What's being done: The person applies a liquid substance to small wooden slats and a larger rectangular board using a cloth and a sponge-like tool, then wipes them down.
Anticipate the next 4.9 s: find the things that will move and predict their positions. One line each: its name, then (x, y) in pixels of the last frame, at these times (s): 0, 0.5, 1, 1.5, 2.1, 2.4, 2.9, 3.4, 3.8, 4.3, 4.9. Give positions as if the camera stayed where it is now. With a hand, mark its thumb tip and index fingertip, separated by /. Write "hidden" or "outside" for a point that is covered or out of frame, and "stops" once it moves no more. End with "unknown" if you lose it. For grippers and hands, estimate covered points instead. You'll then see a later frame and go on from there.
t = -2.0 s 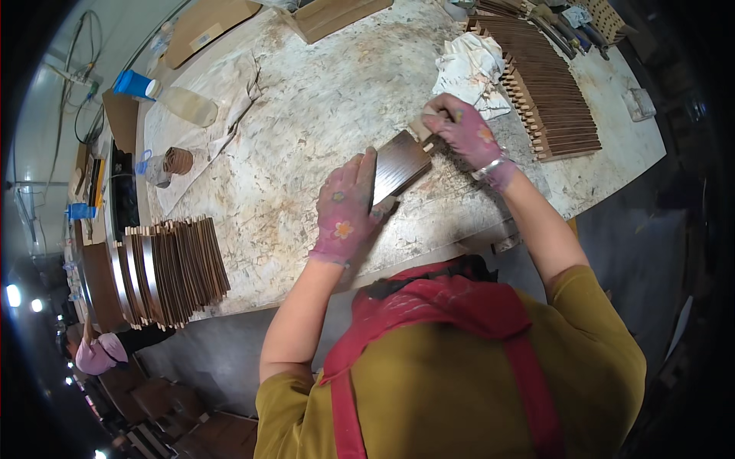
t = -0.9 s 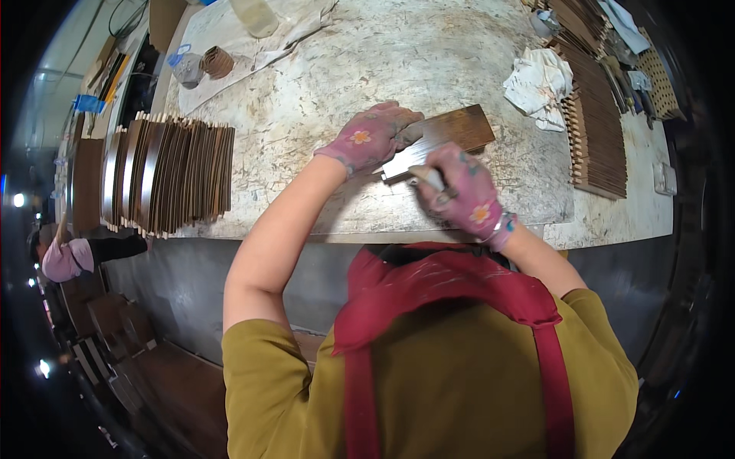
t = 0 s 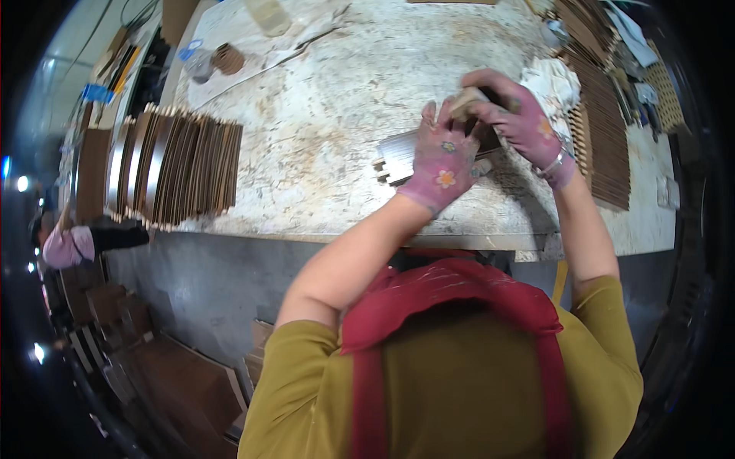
small sanding block: (464, 102) (467, 95) (470, 89) (545, 107) (494, 107) (501, 135) (370, 119) (485, 96) (483, 93) (481, 89) (520, 106)
glossy brown wooden slat: (436, 147) (437, 146) (437, 145) (457, 133) (448, 137) (447, 138) (437, 138) (438, 138) (437, 139) (436, 140) (160, 149)
left hand: (483, 156)/(481, 123) (479, 156)/(478, 129) (439, 178)/(407, 117) (431, 157)/(437, 112) (439, 162)/(438, 108) (433, 160)/(436, 111) (454, 190)/(451, 173) (465, 187)/(468, 153) (465, 191)/(461, 165) (430, 172)/(406, 118) (177, 170)/(148, 152)
right hand: (477, 108)/(465, 93) (386, 168)/(372, 171) (477, 84)/(469, 73) (553, 104)/(546, 89) (491, 101)/(496, 98) (497, 131)/(505, 132) (365, 122)/(370, 112) (476, 93)/(486, 86) (390, 150)/(372, 146) (482, 76)/(478, 68) (530, 104)/(521, 94)

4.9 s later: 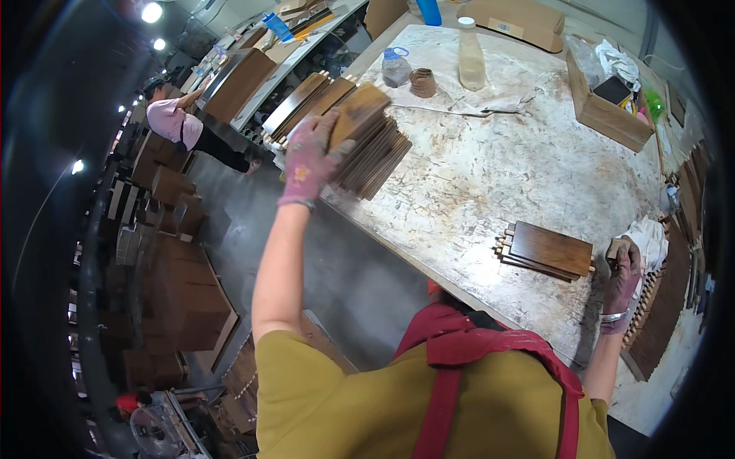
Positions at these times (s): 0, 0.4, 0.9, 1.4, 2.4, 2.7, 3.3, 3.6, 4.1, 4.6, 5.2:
small sanding block: (616, 249) (604, 253) (594, 259) (539, 270) hidden hidden (555, 186) (642, 248) (594, 255) (584, 263) (511, 202)
glossy brown wooden slat: (551, 248) (551, 248) (557, 255) (551, 252) (530, 251) (524, 251) (538, 245) (564, 250) (541, 242) (539, 247) (531, 251)
left hand: (352, 143)/(334, 112) (479, 212)/(485, 170) (539, 273)/(560, 238) (538, 237)/(550, 223) (571, 280)/(584, 254) (570, 277)/(577, 261) (570, 276)/(585, 245) (574, 259)/(585, 236) (543, 281)/(570, 231) (550, 279)/(566, 231) (549, 277)/(561, 269)
right hand: (623, 250)/(621, 239) (613, 251)/(608, 249) (597, 255)/(602, 257) (534, 271)/(540, 265) (511, 250)/(503, 236) (520, 220)/(505, 213) (553, 196)/(552, 182) (644, 245)/(648, 233) (602, 250)/(603, 248) (584, 261)/(591, 264) (512, 206)/(516, 199)

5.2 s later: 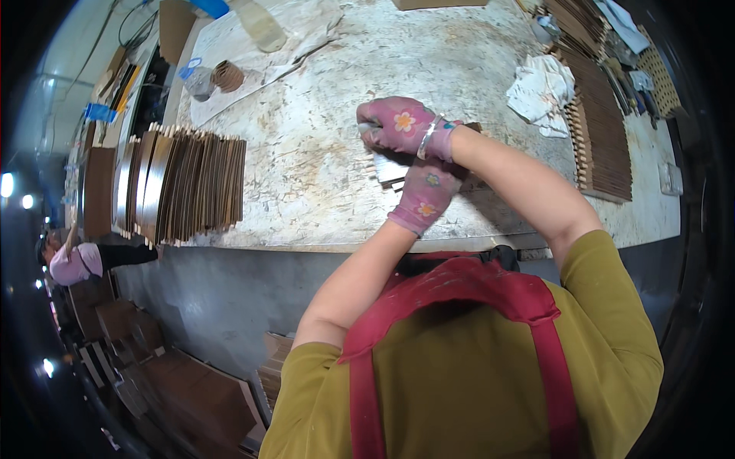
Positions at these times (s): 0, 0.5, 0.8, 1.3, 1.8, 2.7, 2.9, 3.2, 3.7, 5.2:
small sanding block: (366, 130) (485, 104) (476, 104) (463, 104) (523, 79) (483, 120) (492, 141) (476, 168) (503, 153) (428, 86)
glossy brown wooden slat: (423, 161) (428, 151) (434, 144) (436, 153) (314, 104) hidden hidden hidden hidden hidden
glossy brown wooden slat: hidden hidden hidden hidden (431, 153) (446, 151) (448, 149) (438, 151) (439, 152) (432, 148)
left hand: (459, 174)/(465, 159) (462, 171)/(471, 155) (463, 179)/(461, 156) (443, 179)/(418, 126) (323, 145)/(290, 110) (441, 180)/(443, 130) (441, 179)/(442, 130) (435, 152)/(432, 119) (430, 146)/(433, 127) (459, 162)/(470, 129)
right hand: (369, 133)/(371, 123) (471, 106)/(476, 97) (379, 177)/(363, 170) (468, 98)/(462, 89) (532, 74)/(523, 64) (483, 113)/(490, 112) (490, 136)/(498, 133) (470, 172)/(478, 161) (496, 148)/(505, 146) (434, 88)/(419, 71)

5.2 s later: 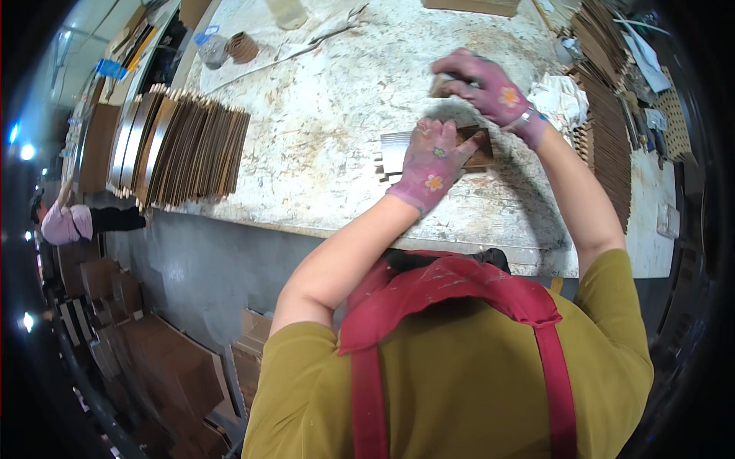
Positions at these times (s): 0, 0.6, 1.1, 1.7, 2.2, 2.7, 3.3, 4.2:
small sanding block: (443, 86) (493, 127) (499, 163) (462, 116) (456, 116) (453, 116) (450, 116) (518, 100)
glossy brown wooden slat: (436, 148) (439, 149) (439, 149) (434, 151) (434, 149) (439, 145) (425, 153) (375, 114)
left hand: (461, 167)/(478, 136) (455, 174)/(452, 121) (454, 169)/(456, 121) (459, 170)/(466, 147) (455, 170)/(466, 155) (456, 179)/(452, 154) (413, 177)/(399, 131) (366, 138)/(349, 103)
right hand: (448, 89)/(437, 70) (495, 118)/(500, 117) (502, 152)/(506, 153) (460, 114)/(462, 107) (456, 115)/(457, 109) (376, 171)/(373, 162) (451, 112)/(449, 104) (524, 97)/(517, 84)

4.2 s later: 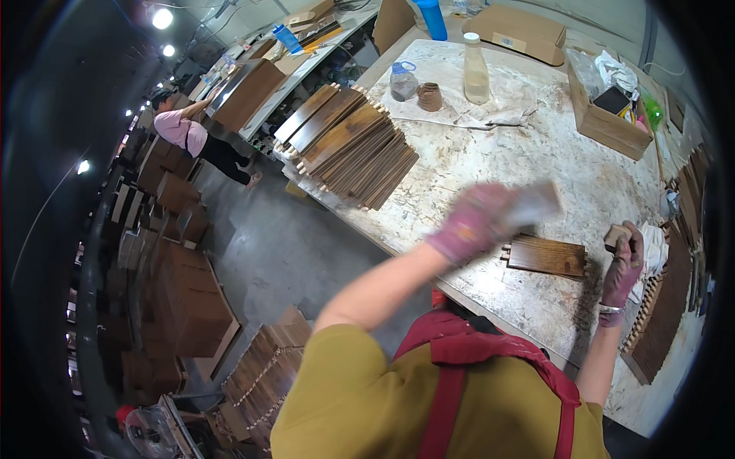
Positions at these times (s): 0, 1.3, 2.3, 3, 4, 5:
small sanding block: (617, 236) (609, 275) (589, 285) (516, 273) hidden (615, 239)
glossy brown wooden slat: (523, 208) (339, 105) hidden hidden hidden hidden
left hand: (506, 222)/(505, 190) (357, 144)/(342, 116) (545, 260)/(559, 235) (547, 251)/(557, 238) (557, 278)/(567, 257) (523, 253)/(548, 225)
right hand: (622, 235)/(621, 222) (613, 271)/(610, 267) (593, 279)/(596, 279) (518, 274)/(525, 265) (503, 254)/(495, 246) (620, 238)/(619, 232)

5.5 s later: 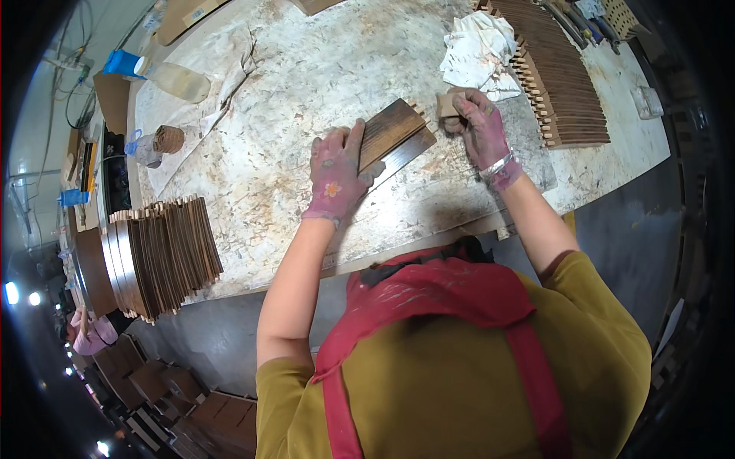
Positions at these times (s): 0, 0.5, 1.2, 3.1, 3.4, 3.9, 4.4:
small sanding block: (449, 106) (425, 114) (428, 120) hidden (414, 94) (423, 67) (426, 88)
glossy brown wooden slat: (379, 135) (396, 153) (390, 156) (372, 173) (375, 172) (277, 199) (100, 273)
left hand: (382, 165)/(363, 124) (394, 187)/(394, 146) (393, 185)/(392, 146) (430, 188)/(422, 158) (394, 189)/(355, 153) (319, 191)/(288, 158) (118, 277)/(97, 267)
right hand: (458, 95)/(452, 94) (421, 105)/(429, 103) (425, 109)/(431, 106) (330, 156)/(314, 152) (418, 79)/(414, 73) (429, 64)/(421, 52) (430, 83)/(423, 77)

